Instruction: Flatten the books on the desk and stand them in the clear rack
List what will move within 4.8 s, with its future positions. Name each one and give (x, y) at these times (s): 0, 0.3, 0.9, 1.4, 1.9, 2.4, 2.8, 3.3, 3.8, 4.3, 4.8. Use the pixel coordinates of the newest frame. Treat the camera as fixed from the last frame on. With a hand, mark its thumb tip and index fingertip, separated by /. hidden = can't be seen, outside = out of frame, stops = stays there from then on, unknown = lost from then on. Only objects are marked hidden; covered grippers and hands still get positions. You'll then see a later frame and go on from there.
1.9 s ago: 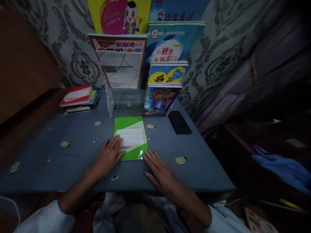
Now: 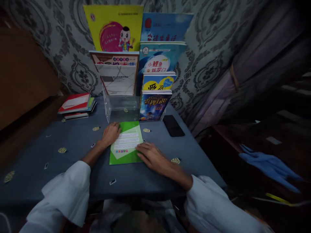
left hand: (120, 128)/(120, 126) (120, 127)/(121, 124) (121, 126)/(123, 125) (121, 126)/(125, 122) (125, 127)/(127, 123) (130, 127)/(130, 127) (132, 127)/(136, 123) (134, 126)/(136, 124) (135, 128)/(137, 124) (136, 128)/(140, 124) (138, 129)/(142, 125)
right hand: (137, 154)/(133, 151) (127, 134)/(123, 128) (123, 131)/(121, 125) (124, 131)/(125, 123) (128, 133)/(129, 125) (131, 133)/(132, 125) (133, 134)/(134, 124) (134, 133)/(135, 124) (136, 133)/(135, 127) (138, 136)/(136, 129) (139, 135)/(136, 132)

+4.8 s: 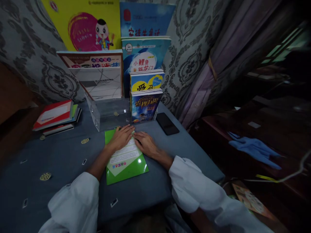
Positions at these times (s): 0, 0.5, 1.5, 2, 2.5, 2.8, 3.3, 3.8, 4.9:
left hand: (132, 134)/(135, 128) (133, 135)/(136, 131) (132, 141)/(138, 138) (133, 146)/(139, 142) (133, 149)/(140, 144) (136, 152)/(140, 147) (138, 159)/(142, 154) (140, 168)/(144, 159) (142, 195)/(139, 175)
right hand: (134, 140)/(131, 137) (136, 140)/(133, 142) (137, 143)/(136, 146) (139, 150)/(135, 150) (141, 155)/(136, 154) (142, 161)/(136, 158) (146, 168)/(139, 165) (148, 179)/(139, 171) (152, 184)/(141, 174)

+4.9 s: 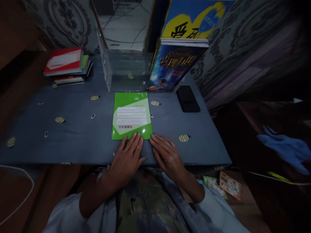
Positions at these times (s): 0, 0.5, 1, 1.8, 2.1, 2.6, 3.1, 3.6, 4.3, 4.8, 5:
green picture book: (132, 115) (132, 115) (132, 115) (134, 119) (140, 132) (144, 139) (145, 150) (151, 124) (133, 125) stops
left hand: (143, 155)/(144, 139) (126, 155)/(122, 139) (122, 153)/(121, 142) (119, 150)/(122, 139) (128, 163)/(124, 140) (128, 159)/(126, 140) (120, 159)/(124, 146) (112, 127)/(104, 109) (118, 121)/(119, 112) (117, 110)/(118, 99) (118, 110)/(118, 100)
right hand: (155, 149)/(147, 139) (155, 149)/(147, 140) (112, 152)/(107, 135) (123, 106)/(121, 97) (136, 114)/(136, 103) (152, 165)/(148, 139) (150, 160)/(143, 146) (169, 122)/(155, 122) (144, 114)/(142, 106) (119, 111)/(116, 102) (126, 109)/(124, 101)

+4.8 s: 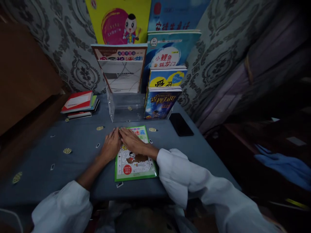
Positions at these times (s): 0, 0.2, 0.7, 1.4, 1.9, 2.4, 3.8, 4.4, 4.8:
left hand: (119, 138)/(120, 128) (120, 138)/(120, 129) (127, 140)/(123, 129) (154, 186)/(161, 167) (153, 182)/(160, 166) (152, 182)/(161, 177) (146, 141)/(149, 134) (145, 153)/(152, 148) (145, 151)/(151, 149)
right hand: (121, 139)/(118, 131) (127, 137)/(125, 129) (141, 132)/(138, 125) (140, 133)/(139, 126) (143, 140)/(139, 131) (153, 152)/(144, 144) (155, 169)/(147, 155) (139, 185)/(139, 165) (117, 195)/(113, 172)

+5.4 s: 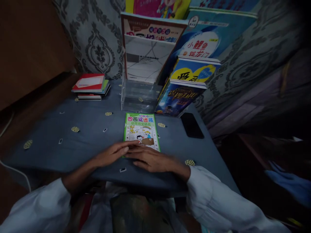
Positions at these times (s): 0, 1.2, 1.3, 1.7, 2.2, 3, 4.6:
green picture book: (141, 134) (141, 134) (141, 134) (143, 140) (165, 156) (151, 104) (150, 46)
left hand: (130, 148)/(140, 142) (129, 123)/(130, 116) (129, 123)/(130, 117) (133, 118)/(132, 116) (139, 109)/(143, 108) (133, 113)/(134, 94) (129, 49)/(128, 47)
right hand: (133, 164)/(122, 157) (147, 128)/(149, 119) (148, 133)/(150, 123) (147, 140)/(149, 129) (157, 127)/(155, 114) (152, 115)/(152, 107) unknown

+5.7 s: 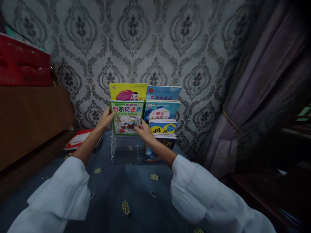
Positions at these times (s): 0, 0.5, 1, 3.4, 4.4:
red book with white panel: (79, 138) (79, 138) (79, 138) (82, 139) (79, 152)

